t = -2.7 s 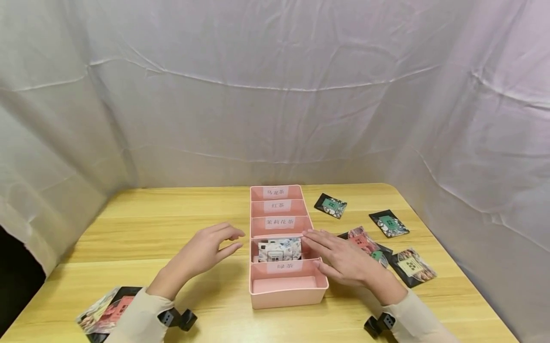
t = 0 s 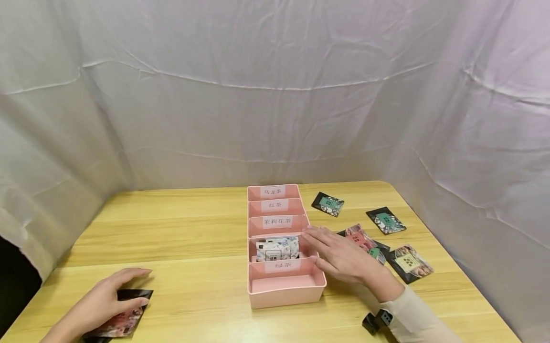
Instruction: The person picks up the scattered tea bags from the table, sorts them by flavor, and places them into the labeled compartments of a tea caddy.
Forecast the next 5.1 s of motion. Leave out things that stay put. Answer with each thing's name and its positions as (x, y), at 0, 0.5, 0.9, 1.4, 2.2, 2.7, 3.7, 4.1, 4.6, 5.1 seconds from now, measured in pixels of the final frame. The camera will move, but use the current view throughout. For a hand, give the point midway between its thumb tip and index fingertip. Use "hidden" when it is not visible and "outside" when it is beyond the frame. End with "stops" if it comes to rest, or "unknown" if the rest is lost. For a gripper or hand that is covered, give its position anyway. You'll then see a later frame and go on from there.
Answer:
red and black tea bag: (123, 316) (122, 316) (123, 316) (124, 313) (124, 308) (131, 297) (148, 262) (159, 248) (176, 240) (193, 240)
yellow and black tea bag: hidden hidden hidden hidden (95, 333) (104, 328) (130, 306) stops
left hand: (154, 284) (152, 290) (152, 292) (147, 292) (135, 294) (141, 287) (148, 251) (160, 236) (173, 229) (191, 227)

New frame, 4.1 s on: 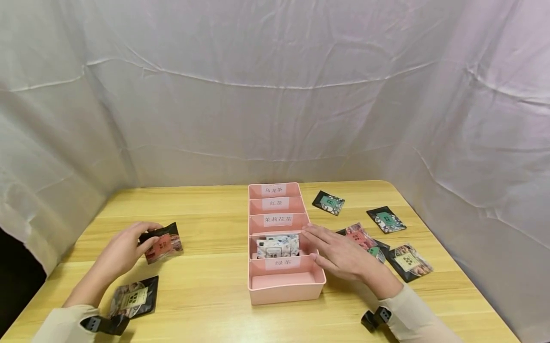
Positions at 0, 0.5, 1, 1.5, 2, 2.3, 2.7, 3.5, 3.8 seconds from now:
red and black tea bag: (162, 244) (178, 236) (194, 236) (211, 240) (215, 241) (218, 236) (226, 216) (248, 193) (256, 188)
left hand: (162, 232) (175, 226) (192, 224) (213, 232) (222, 234) (224, 228) (226, 212) (249, 185) (254, 181)

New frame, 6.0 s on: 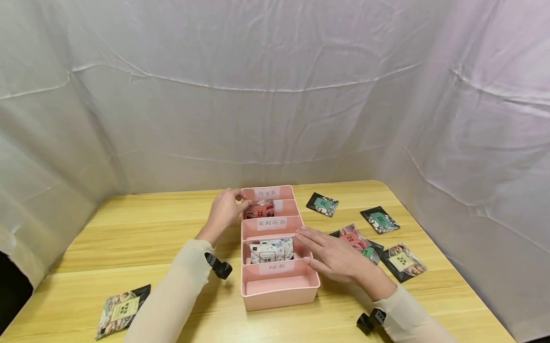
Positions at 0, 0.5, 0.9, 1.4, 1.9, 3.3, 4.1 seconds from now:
left hand: (250, 202) (246, 203) (241, 202) (227, 216) (209, 233) (164, 277) (146, 294)

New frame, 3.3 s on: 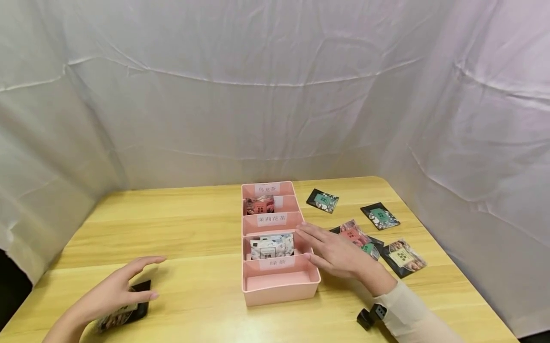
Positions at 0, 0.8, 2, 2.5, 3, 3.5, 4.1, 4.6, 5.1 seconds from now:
yellow and black tea bag: (124, 311) (124, 305) (130, 292) (140, 289) (148, 276) (161, 264) (176, 245) (189, 236) (205, 227)
left hand: (164, 273) (146, 290) (151, 283) (156, 275) (158, 263) (166, 251) (177, 235) (189, 224) (199, 222)

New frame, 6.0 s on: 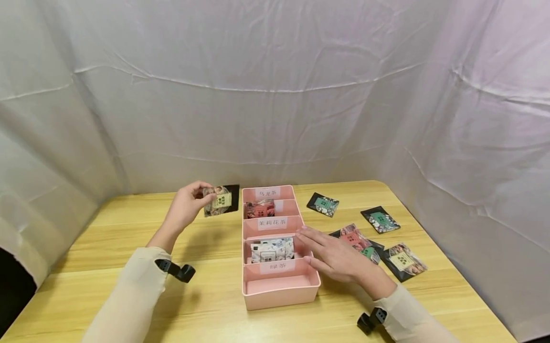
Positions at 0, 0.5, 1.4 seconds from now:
yellow and black tea bag: (221, 200) (229, 193) (246, 178)
left hand: (217, 193) (227, 183) (244, 168)

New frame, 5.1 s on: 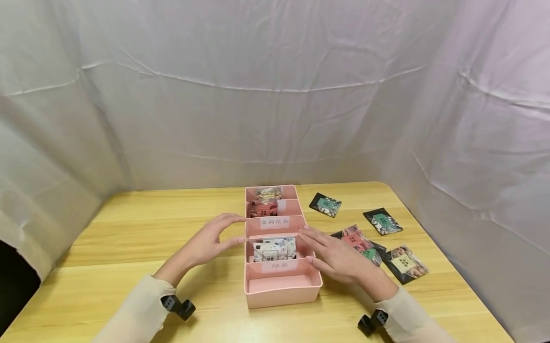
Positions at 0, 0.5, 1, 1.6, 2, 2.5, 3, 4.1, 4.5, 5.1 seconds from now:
left hand: (247, 229) (248, 244) (255, 253) (258, 258) (257, 260) (257, 261) (255, 263) (253, 262) (252, 261) (253, 254)
right hand: (305, 246) (305, 247) (305, 246) (305, 246) (315, 235) (333, 230) (346, 232) (356, 233) stops

